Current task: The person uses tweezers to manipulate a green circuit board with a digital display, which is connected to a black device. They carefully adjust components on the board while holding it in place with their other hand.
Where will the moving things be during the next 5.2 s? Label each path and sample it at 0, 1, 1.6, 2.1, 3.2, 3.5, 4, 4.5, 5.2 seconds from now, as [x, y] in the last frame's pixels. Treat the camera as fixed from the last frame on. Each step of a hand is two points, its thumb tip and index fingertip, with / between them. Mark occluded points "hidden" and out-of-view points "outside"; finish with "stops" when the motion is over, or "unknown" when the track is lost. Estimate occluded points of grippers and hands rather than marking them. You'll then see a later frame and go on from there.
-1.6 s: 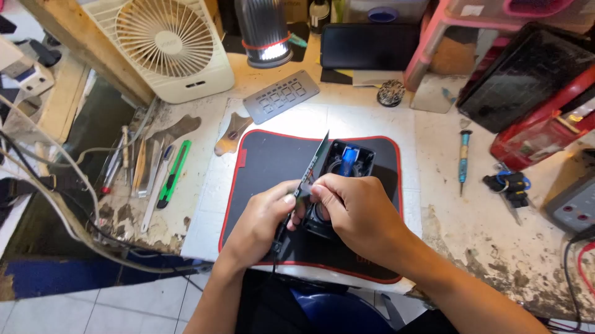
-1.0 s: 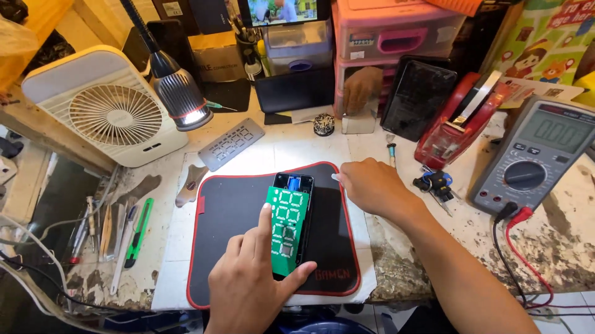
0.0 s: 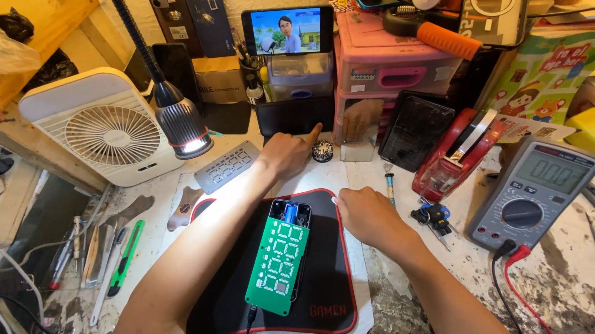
left hand: [305, 156]/[318, 130] [305, 153]/[315, 133] [301, 153]/[315, 134] [300, 152]/[316, 133] [303, 134]/[298, 116] [318, 120]/[286, 102] [320, 122]/[287, 104] [261, 126]/[265, 124] [269, 176]/[267, 176]

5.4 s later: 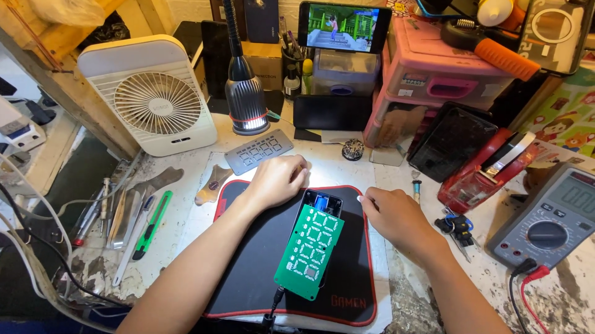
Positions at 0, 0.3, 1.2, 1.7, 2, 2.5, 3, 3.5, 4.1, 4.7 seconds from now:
metal tweezers: [360, 199] [362, 199] [382, 183] [371, 191] [366, 194] [364, 195] [365, 196] [365, 192] [330, 164] [329, 169]
left hand: [303, 171]/[302, 171] [303, 173]/[304, 172] [305, 175]/[304, 174] [305, 175]/[305, 174] [306, 176]/[305, 174] [306, 176]/[305, 174] [306, 176]/[306, 173] [302, 176]/[301, 176] [313, 185]/[318, 169] [315, 170]/[315, 167]
right hand: [368, 200]/[368, 217] [369, 201]/[367, 214] [380, 180]/[367, 178] [365, 190]/[357, 185] [359, 194]/[351, 191] [360, 196]/[351, 192] [359, 196]/[352, 192] [358, 191]/[348, 189] [335, 165]/[322, 164] [334, 167]/[323, 167]

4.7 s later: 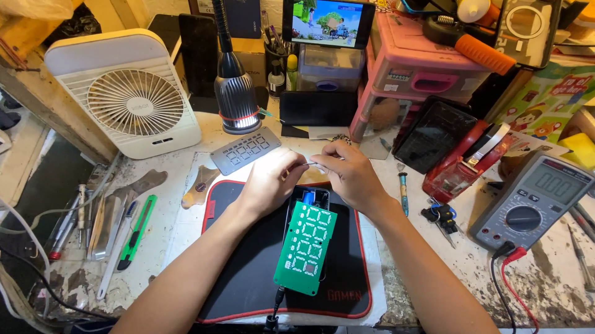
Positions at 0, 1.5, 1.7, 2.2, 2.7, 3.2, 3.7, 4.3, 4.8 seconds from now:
green display circuit board: [305, 247] [305, 247] [305, 247] [305, 247] [304, 248] [298, 244] [299, 244] [292, 237] [291, 237]
metal tweezers: [318, 165] [358, 176] [359, 188] [357, 196] [373, 265] [353, 273] [351, 275] [334, 269] [334, 269]
left hand: [305, 167]/[305, 165] [290, 181]/[290, 190] [296, 193]/[291, 199] [327, 302]/[270, 259] [322, 293]/[271, 258] [308, 282]/[263, 243] [304, 283]/[269, 245] [290, 280]/[265, 244] [290, 280]/[263, 244]
right hand: [322, 163]/[313, 164] [349, 178]/[344, 182] [349, 186]/[347, 194] [345, 194]/[351, 207] [348, 264]/[367, 272] [323, 271]/[348, 283] [318, 274]/[335, 288] [311, 269]/[318, 280] [310, 270]/[316, 280]

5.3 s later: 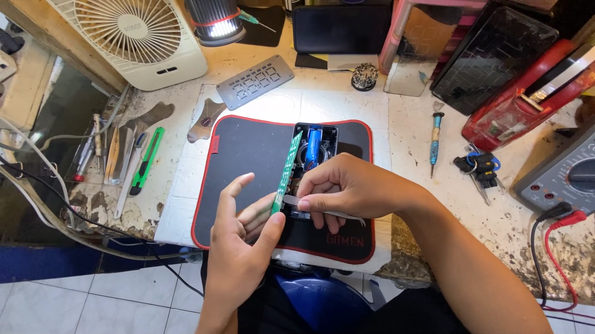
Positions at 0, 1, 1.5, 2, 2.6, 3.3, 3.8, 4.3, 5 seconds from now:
metal tweezers: [324, 210] [388, 108] [417, 121] [338, 221] [325, 213] [327, 211] [327, 211] [328, 209] [344, 212]
left hand: [281, 216]/[256, 178] [292, 227]/[253, 180] [281, 222]/[255, 178] [276, 215]/[255, 177] [269, 215]/[253, 175] [272, 214]/[253, 174] [273, 215]/[253, 174] [271, 214]/[253, 171] [286, 219]/[251, 168]
right hand: [298, 207]/[305, 218] [385, 115]/[387, 125] [405, 119]/[390, 124] [310, 213]/[308, 197] [302, 208]/[298, 197] [304, 207]/[299, 196] [305, 209]/[301, 198] [307, 208]/[303, 196] [322, 208]/[321, 199]

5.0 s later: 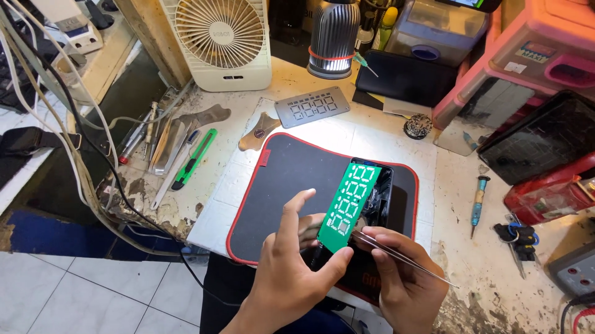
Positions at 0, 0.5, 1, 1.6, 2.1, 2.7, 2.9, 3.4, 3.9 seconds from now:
left hand: [350, 253]/[316, 192] [339, 245]/[312, 191] [337, 245]/[315, 192] [337, 245]/[317, 192] [336, 245]/[316, 192] [338, 245]/[316, 192] stops

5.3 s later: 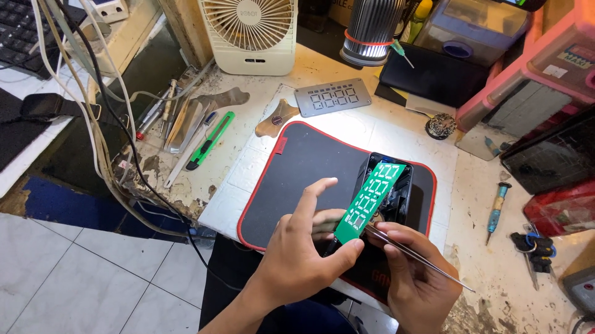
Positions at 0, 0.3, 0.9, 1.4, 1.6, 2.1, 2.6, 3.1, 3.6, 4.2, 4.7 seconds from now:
left hand: [360, 245]/[339, 183] [359, 244]/[338, 182] [353, 236]/[338, 182] [353, 237]/[339, 184] stops

